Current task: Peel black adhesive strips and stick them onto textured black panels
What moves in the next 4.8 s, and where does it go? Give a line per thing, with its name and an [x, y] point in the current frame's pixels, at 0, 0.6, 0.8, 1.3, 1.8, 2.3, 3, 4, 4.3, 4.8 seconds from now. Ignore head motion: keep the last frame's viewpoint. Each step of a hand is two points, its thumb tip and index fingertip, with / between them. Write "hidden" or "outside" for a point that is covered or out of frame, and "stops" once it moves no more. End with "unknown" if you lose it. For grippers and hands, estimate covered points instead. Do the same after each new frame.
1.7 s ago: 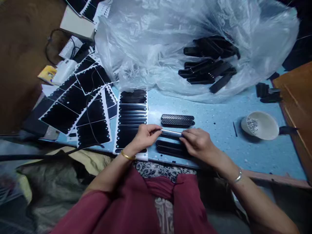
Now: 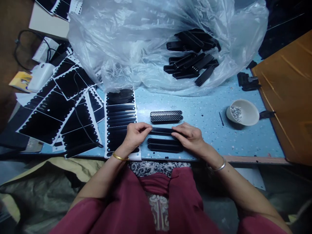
white backing sheet of black strips: [122, 124] [122, 124] [122, 124] [122, 124] [122, 124] [122, 124] [122, 124] [121, 139] [120, 137] [122, 132]
black adhesive strip: hidden hidden hidden hidden hidden hidden hidden [117, 164] [113, 164] [173, 160]
left hand: [151, 128]/[152, 128] [152, 129]/[153, 129] [153, 129]/[153, 127] [155, 132]/[155, 127] [155, 132]/[155, 128] [154, 132]/[155, 128] [100, 158]/[102, 164] [104, 176]/[107, 169] [106, 173]/[108, 166] [108, 166]/[104, 168]
right hand: [173, 133]/[170, 130] [192, 127]/[188, 124] [182, 130]/[181, 127] [179, 130]/[180, 130] [187, 121]/[181, 127] [167, 125]/[176, 132] [163, 129]/[166, 133] [110, 170]/[110, 163] [111, 163]/[112, 164] [174, 162]/[169, 155]

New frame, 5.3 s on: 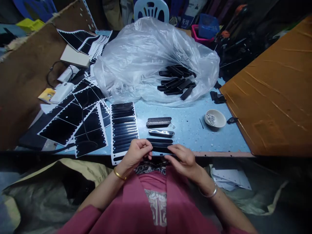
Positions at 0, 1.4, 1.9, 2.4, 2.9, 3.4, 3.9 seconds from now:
black adhesive strip: [160, 150] [167, 122] [160, 125] [157, 124] stops
left hand: [156, 146]/[152, 151] [145, 128]/[144, 127] [148, 128]/[150, 124] [149, 128]/[150, 124] [149, 128]/[150, 124] [150, 128]/[150, 124] [151, 123]/[150, 123]
right hand: [167, 155]/[165, 150] [172, 127]/[172, 127] [170, 127]/[169, 126] [166, 127]/[164, 126] stops

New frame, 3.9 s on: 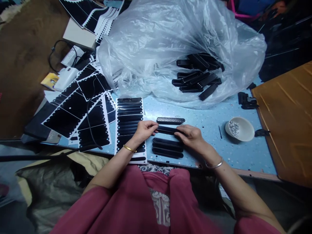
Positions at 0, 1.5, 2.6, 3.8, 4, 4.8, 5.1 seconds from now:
white backing sheet of black strips: [130, 129] [130, 129] [133, 135] [136, 133] [133, 131] stops
black adhesive strip: hidden hidden [125, 164] [164, 138] [146, 156] [172, 135] [169, 125]
left hand: [160, 126]/[159, 126] [160, 126]/[160, 126] [113, 164]/[113, 163] [119, 159]/[116, 154] [126, 156]/[125, 156] [161, 132]/[160, 131] [157, 125]/[158, 124]
right hand: [176, 133]/[174, 131] [187, 129]/[186, 128] [128, 168]/[127, 158] [167, 133]/[165, 133] [152, 155]/[148, 153] [184, 142]/[180, 139] [185, 130]/[182, 129]

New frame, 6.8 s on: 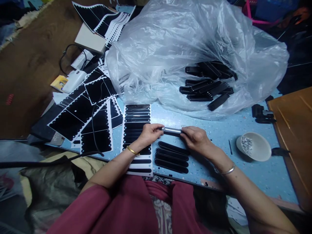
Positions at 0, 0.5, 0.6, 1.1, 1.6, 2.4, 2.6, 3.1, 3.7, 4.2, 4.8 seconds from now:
left hand: [162, 132]/[165, 127] [164, 132]/[165, 127] [164, 132]/[165, 127] [164, 132]/[165, 127] [164, 132]/[165, 127] [164, 132]/[165, 127] [164, 132]/[165, 126] [165, 126]/[167, 127] [169, 126]/[166, 127] stops

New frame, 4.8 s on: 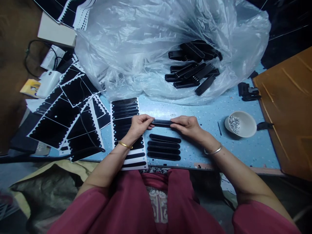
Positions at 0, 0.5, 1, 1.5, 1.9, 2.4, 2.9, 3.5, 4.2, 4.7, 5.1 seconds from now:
textured black panel: [164, 156] [164, 156] [164, 156] [164, 156] [164, 156] [164, 156] [175, 125] [61, 198] hidden hidden hidden
textured black panel: [164, 150] [164, 150] [164, 150] [164, 150] [164, 150] [164, 150] [171, 125] [55, 203] hidden hidden hidden
textured black panel: [164, 144] [164, 144] [164, 144] [164, 144] [164, 144] [164, 144] [167, 126] [50, 206] hidden hidden hidden
textured black panel: [165, 138] [165, 138] [165, 138] [165, 138] [165, 138] [161, 141] [154, 131] outside hidden hidden hidden
textured black panel: [162, 124] [163, 125] [167, 125] [164, 124] [169, 128] [162, 134] [160, 128] [34, 219] hidden hidden hidden
left hand: [156, 118]/[155, 120] [156, 119]/[155, 120] [155, 120]/[154, 121] [161, 122]/[155, 122] [169, 126]/[160, 123] [155, 169]/[157, 169] [170, 138]/[163, 130] [56, 217]/[55, 200] [111, 174]/[117, 172] [186, 78]/[178, 70] [186, 77]/[183, 73]
right hand: [171, 126]/[169, 123] [172, 125]/[170, 122] [187, 118]/[184, 121] [174, 120]/[174, 124] [174, 125]/[176, 132] [161, 138]/[167, 134] [170, 130]/[174, 130] [48, 232]/[55, 219] [159, 149]/[155, 148] unknown

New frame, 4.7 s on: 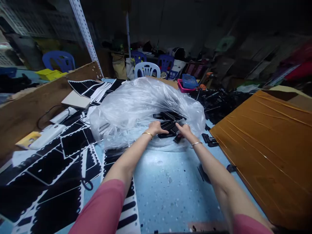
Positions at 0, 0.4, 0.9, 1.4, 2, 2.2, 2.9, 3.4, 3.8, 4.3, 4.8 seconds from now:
textured black panel: hidden [174, 127] [167, 175] [166, 176] [171, 189] [170, 190] [167, 186] [161, 176] [160, 180] [162, 184] [162, 184]
textured black panel: hidden [167, 124] [155, 169] [154, 170] [154, 172] [154, 172] [154, 172] [154, 172] [154, 172] [152, 172] [154, 166]
left hand: [167, 132]/[161, 127] [167, 132]/[165, 129] [154, 186]/[149, 171] [153, 184]/[152, 178] [161, 205]/[160, 207] [162, 205]/[160, 203] unknown

